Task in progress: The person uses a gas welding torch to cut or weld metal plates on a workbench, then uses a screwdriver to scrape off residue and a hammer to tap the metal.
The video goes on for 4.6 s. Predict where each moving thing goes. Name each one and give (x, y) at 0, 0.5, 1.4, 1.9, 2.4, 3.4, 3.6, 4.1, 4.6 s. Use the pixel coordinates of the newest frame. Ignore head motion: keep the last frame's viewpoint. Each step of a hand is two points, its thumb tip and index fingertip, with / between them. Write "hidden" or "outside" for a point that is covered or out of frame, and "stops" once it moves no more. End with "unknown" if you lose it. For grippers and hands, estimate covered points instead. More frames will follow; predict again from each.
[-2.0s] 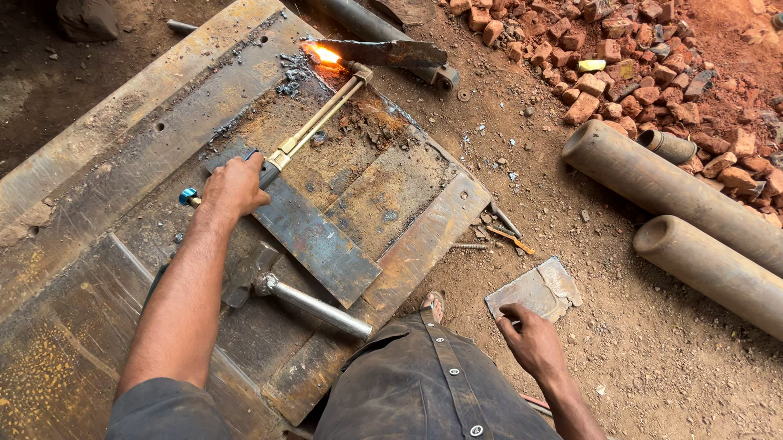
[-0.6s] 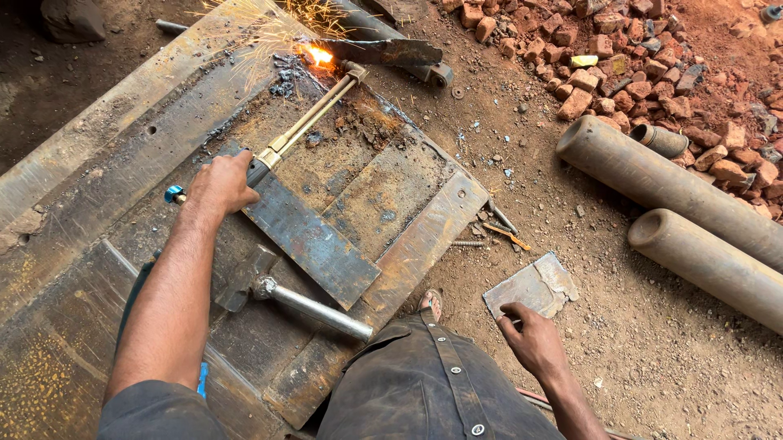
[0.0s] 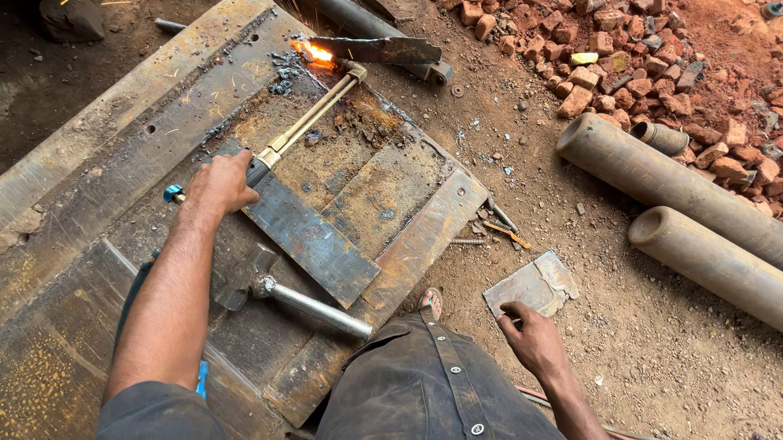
brass gas cutting torch: (280, 143) (277, 144) (286, 136) (280, 138) (281, 140) (266, 144) (259, 142) (262, 131) (275, 139)
left hand: (255, 200)/(244, 167) (253, 199)/(240, 165) (265, 189)/(254, 158) (261, 194)/(246, 161) (260, 195)/(247, 165) (242, 199)/(229, 167) (230, 196)/(220, 164) (230, 184)/(223, 153) (257, 201)/(242, 166)
right hand: (500, 317)/(504, 309) (500, 318)/(504, 309) (499, 310)/(504, 302) (500, 314)/(505, 305) (498, 318)/(502, 308) (493, 310)/(496, 300) (494, 310)/(497, 300) (494, 310)/(498, 301) (564, 304)/(570, 292)

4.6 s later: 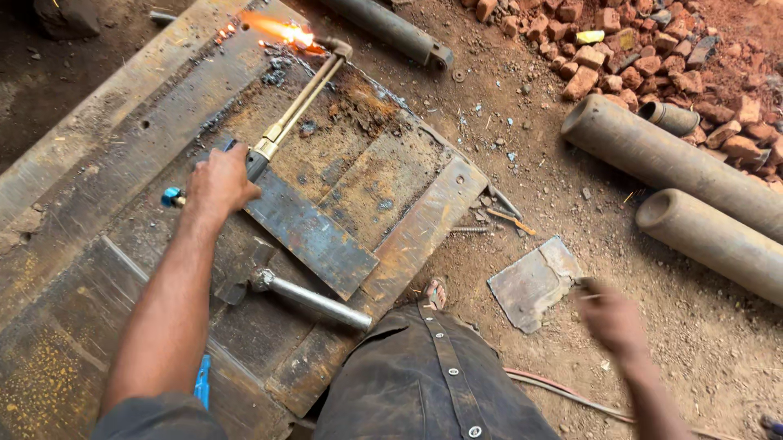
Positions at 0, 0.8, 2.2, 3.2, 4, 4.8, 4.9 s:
brass gas cutting torch: (274, 134) (298, 212) (311, 205) (311, 201) (317, 203) stops
left hand: (258, 198)/(242, 163) (284, 274)/(264, 238) (296, 265)/(279, 227) (299, 257)/(279, 226) (298, 259)/(287, 229) stops
right hand: (570, 294)/(576, 282) (519, 310)/(524, 296) (507, 307)/(512, 294) (343, 229)/(337, 234) (301, 218)/(300, 248) stops

